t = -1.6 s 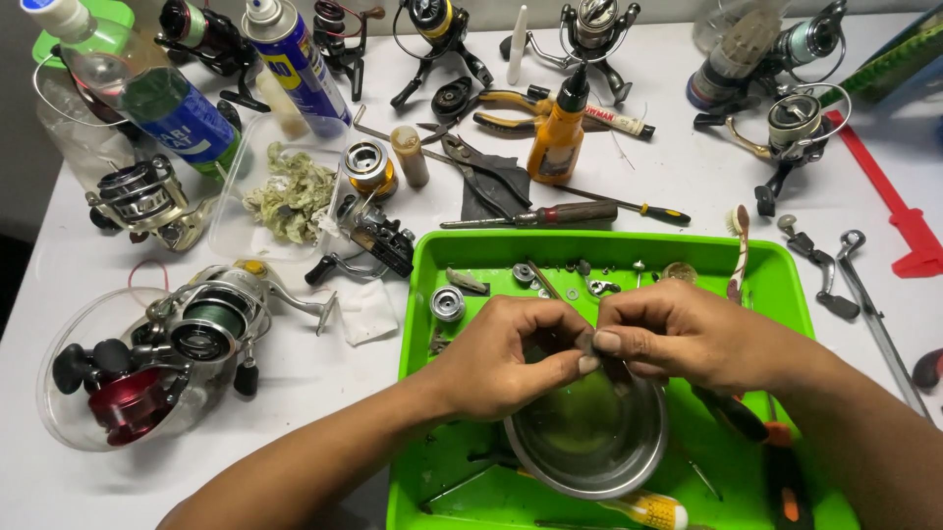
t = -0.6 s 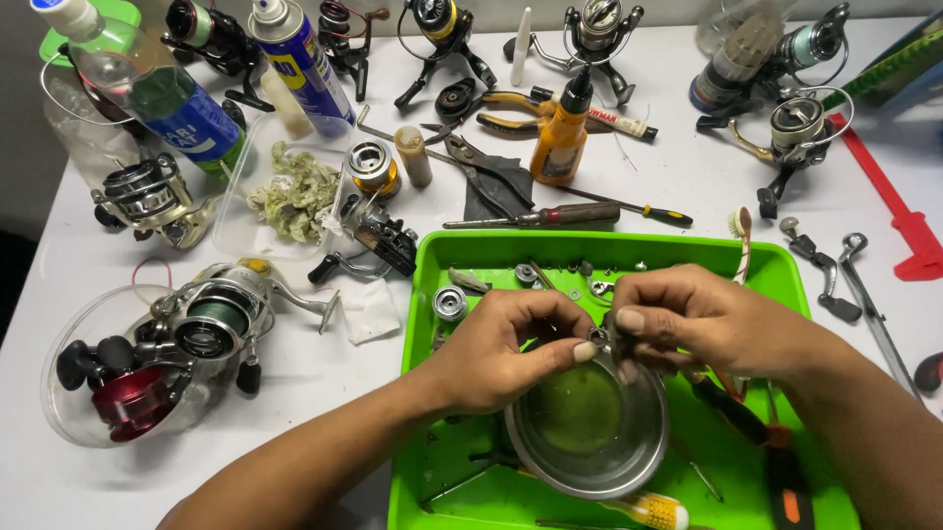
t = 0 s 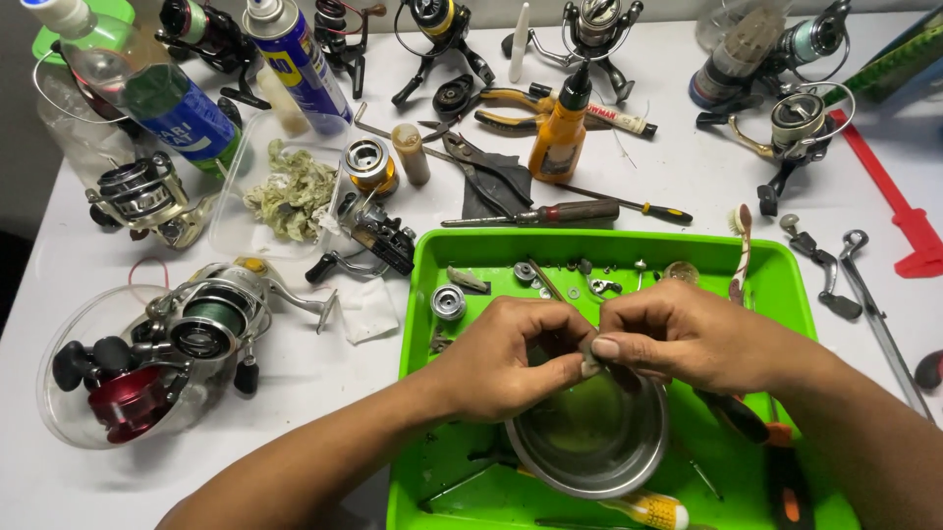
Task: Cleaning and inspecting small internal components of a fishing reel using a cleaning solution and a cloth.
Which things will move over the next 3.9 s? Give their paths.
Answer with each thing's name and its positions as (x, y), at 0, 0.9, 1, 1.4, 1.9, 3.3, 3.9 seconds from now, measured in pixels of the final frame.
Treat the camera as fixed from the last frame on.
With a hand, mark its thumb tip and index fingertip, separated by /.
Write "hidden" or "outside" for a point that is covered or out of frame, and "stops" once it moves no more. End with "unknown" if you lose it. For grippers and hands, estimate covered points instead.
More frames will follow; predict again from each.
small metal ball bearing: (591, 358) (596, 342) (595, 347) (593, 355) (587, 318) (590, 329) (589, 321)
small dark gray sandpaper scrap: (588, 344) (611, 320) (597, 337) (587, 341) (593, 310) (604, 318) (601, 315)
left hand: (596, 363)/(589, 361) (589, 355)/(587, 352) (592, 357)/(587, 353) (598, 361)/(583, 363) (583, 328)/(577, 324) (587, 341)/(582, 338) (584, 335)/(580, 332)
right hand: (594, 352)/(624, 377) (623, 314)/(634, 346) (601, 335)/(624, 363) (592, 344)/(627, 373) (596, 310)/(618, 345) (605, 319)/(631, 343) (601, 314)/(623, 335)

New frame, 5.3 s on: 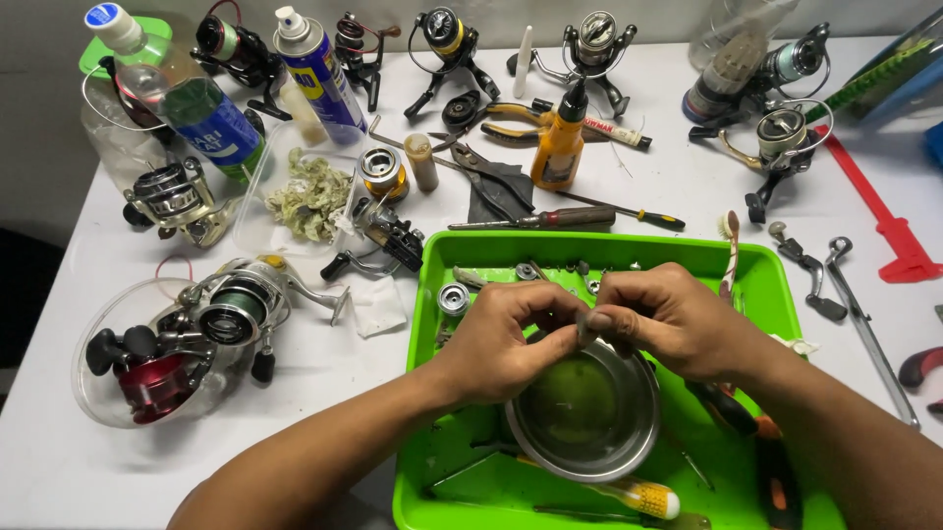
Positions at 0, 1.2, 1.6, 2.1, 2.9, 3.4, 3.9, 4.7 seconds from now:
small metal ball bearing: (581, 327) (582, 335) (582, 333) (581, 331) (581, 337) (583, 341) (583, 348) (585, 350)
small dark gray sandpaper scrap: (585, 318) (587, 326) (582, 331) (585, 324) (587, 330) (592, 334) (592, 341) (594, 347)
left hand: (586, 330)/(592, 321) (582, 332)/(589, 328) (585, 336)/(593, 331) (584, 333)/(592, 326) (580, 336)/(586, 328) (585, 341)/(588, 339) (588, 351)/(589, 346) (589, 351)/(592, 349)
right hand: (586, 310)/(605, 340) (587, 315)/(606, 342) (585, 325)/(610, 345) (588, 312)/(603, 342) (588, 320)/(605, 346) (591, 323)/(603, 347) (592, 331)/(602, 348) (591, 338)/(602, 350)

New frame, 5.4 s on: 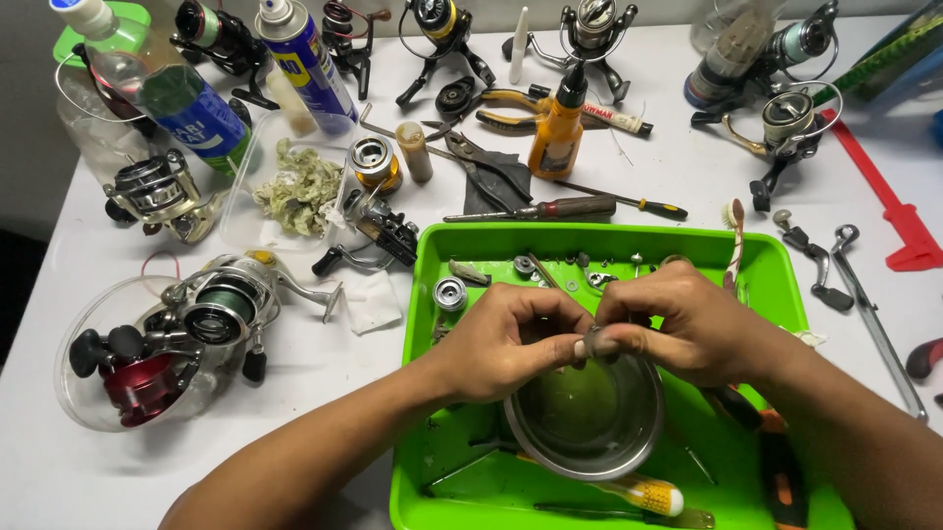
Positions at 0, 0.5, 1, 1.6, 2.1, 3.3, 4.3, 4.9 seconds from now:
small metal ball bearing: (586, 343) (589, 321) (582, 334) (597, 344) (588, 316) (592, 341) (589, 349) (589, 351)
small dark gray sandpaper scrap: (597, 340) (610, 312) (590, 329) (605, 305) (614, 299) (598, 334) (588, 339) (588, 341)
left hand: (590, 346)/(594, 341) (583, 332)/(581, 326) (582, 339)/(588, 333) (588, 354)/(593, 347) (582, 332)/(581, 325) (591, 350)/(581, 350) (591, 357)/(585, 353) (592, 359)/(589, 357)
right hand: (597, 332)/(602, 344) (627, 305)/(632, 326) (596, 312)/(599, 337) (610, 291)/(609, 312) (621, 290)/(611, 282) (597, 333)/(604, 343) (595, 343)/(604, 352) (596, 346)/(607, 355)

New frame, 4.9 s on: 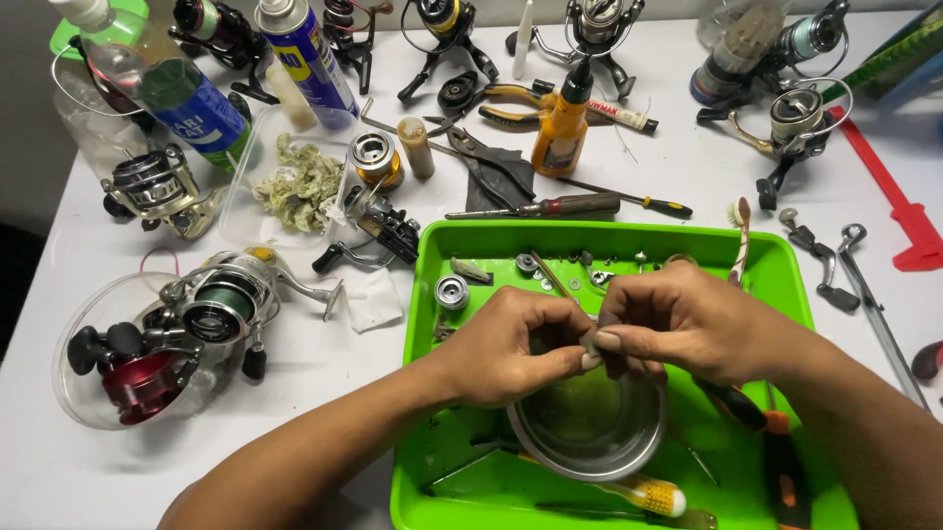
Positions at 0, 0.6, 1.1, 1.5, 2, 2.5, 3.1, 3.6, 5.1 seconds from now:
small metal ball bearing: (592, 350) (596, 346) (596, 326) (594, 336) (596, 328) (587, 331) (594, 323) stops
small dark gray sandpaper scrap: (591, 340) (601, 337) (599, 311) (594, 325) (608, 330) (591, 324) (610, 314) (604, 326) (605, 329)
left hand: (596, 358)/(593, 356) (594, 355)/(588, 353) (587, 335)/(584, 330) (594, 344)/(590, 341) (589, 338)/(586, 330) (585, 340)/(590, 330) (585, 332)/(585, 323) (584, 327)/(585, 319) (589, 336)/(593, 324)
right hand: (600, 345)/(611, 354) (605, 337)/(606, 350) (609, 310)/(614, 324) (594, 324)/(613, 351) (608, 323)/(610, 343) (592, 325)/(618, 350) (618, 307)/(621, 327) (603, 321)/(610, 338) (602, 327)/(618, 342)

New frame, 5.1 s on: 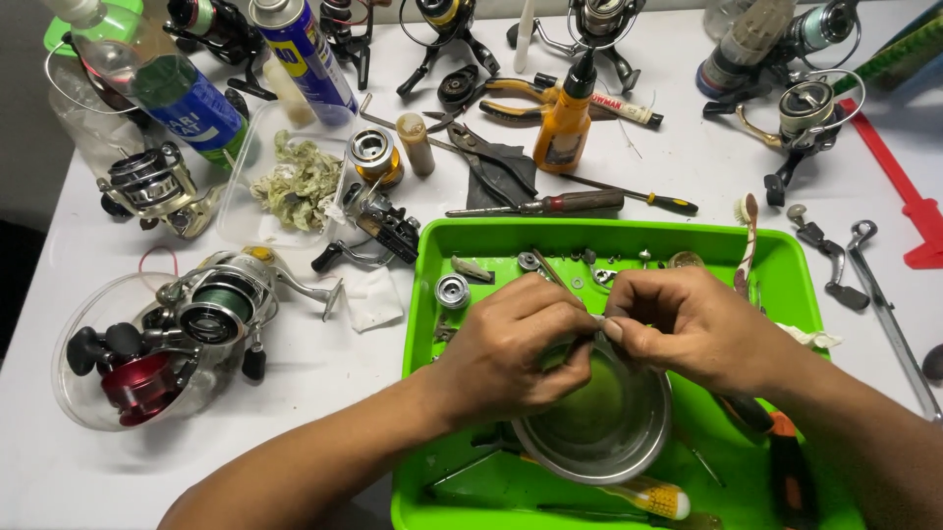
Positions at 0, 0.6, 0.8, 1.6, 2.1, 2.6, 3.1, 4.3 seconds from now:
small metal ball bearing: (598, 327) (601, 338) (602, 340) (603, 338) (597, 329) (597, 333) hidden (581, 381)
small dark gray sandpaper scrap: (607, 330) (604, 351) (603, 355) (605, 355) (603, 341) (602, 352) (616, 290) (615, 307)
left hand: (591, 338)/(595, 326) (599, 339)/(597, 331) (595, 342)/(601, 331) (602, 346)/(606, 332) (591, 331)/(594, 324) (599, 338)/(591, 331) (594, 382)/(583, 361) (561, 392)/(552, 358)
right hand: (604, 328)/(620, 343) (600, 335)/(618, 347) (600, 330)/(622, 346) (596, 332)/(617, 348) (605, 326)/(620, 339) (600, 334)/(620, 339) (621, 289)/(625, 291) (625, 379)/(607, 337)

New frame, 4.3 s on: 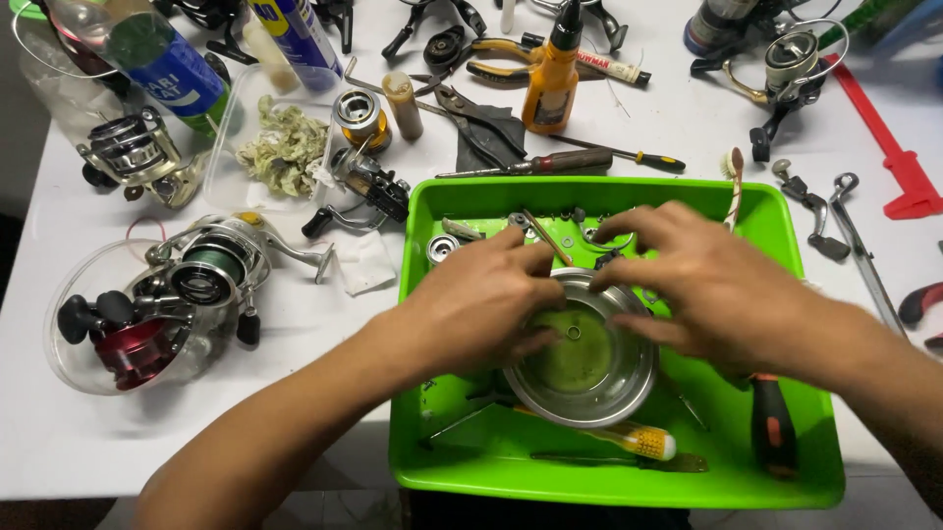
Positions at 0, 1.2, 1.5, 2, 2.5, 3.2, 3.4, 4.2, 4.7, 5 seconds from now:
small metal ball bearing: (573, 333) hidden hidden hidden hidden hidden hidden hidden (586, 311) (590, 281)
left hand: (554, 344)/(545, 311) (577, 330)/(555, 341) (579, 332)/(553, 342) (563, 328)/(543, 333) (573, 300)/(552, 301) (538, 325)/(536, 331) (547, 325)/(537, 331) (553, 333)/(546, 325) (602, 332)/(586, 298) (589, 303)/(585, 292)
right hand: (616, 330)/(598, 289) (590, 319)/(603, 320) (587, 322)/(606, 320) (604, 336)/(609, 317) (594, 331)/(570, 287) (582, 320)/(589, 320) (582, 325)/(592, 326) (565, 312)/(575, 312) (597, 314)/(595, 321) (621, 293)/(600, 292)

